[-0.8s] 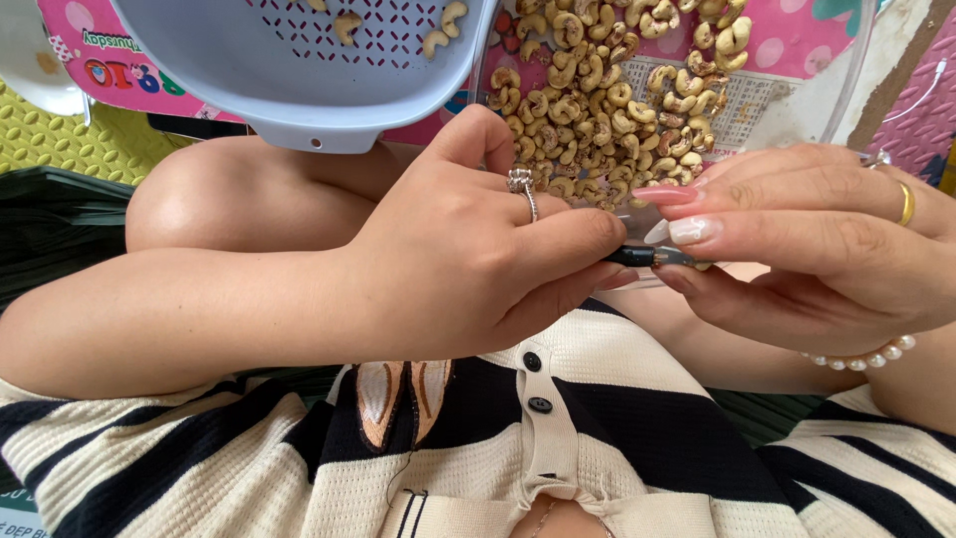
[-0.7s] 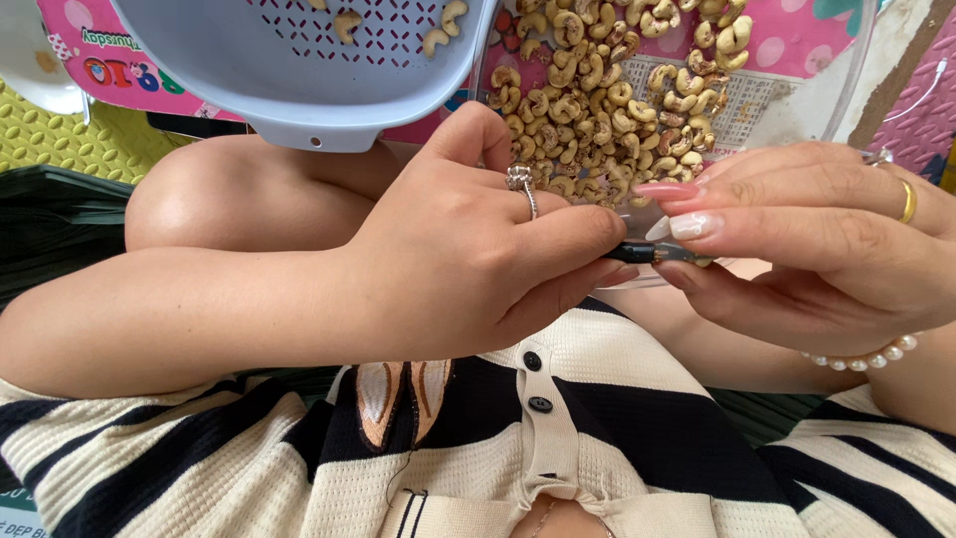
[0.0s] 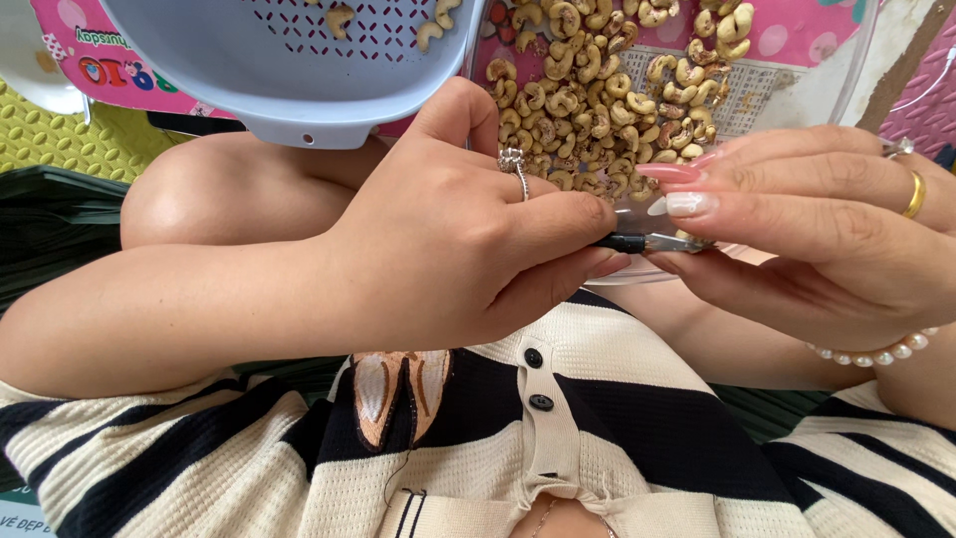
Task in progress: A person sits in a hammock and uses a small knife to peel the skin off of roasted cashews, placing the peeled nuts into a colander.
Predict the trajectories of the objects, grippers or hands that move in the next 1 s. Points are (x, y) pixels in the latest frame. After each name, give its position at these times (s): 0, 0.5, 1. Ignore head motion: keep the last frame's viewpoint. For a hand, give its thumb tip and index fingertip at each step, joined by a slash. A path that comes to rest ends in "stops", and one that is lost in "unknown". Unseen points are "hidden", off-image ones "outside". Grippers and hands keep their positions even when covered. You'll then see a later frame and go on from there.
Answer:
small black-handled knife: (633, 242) (635, 215) (632, 213)
roasted cashew: (693, 239) (697, 220) (710, 204)
left hand: (617, 252)/(562, 246) (616, 228)/(589, 208) (619, 224)/(599, 195)
right hand: (651, 236)/(691, 207) (649, 219)/(699, 179) (665, 230)/(720, 173)

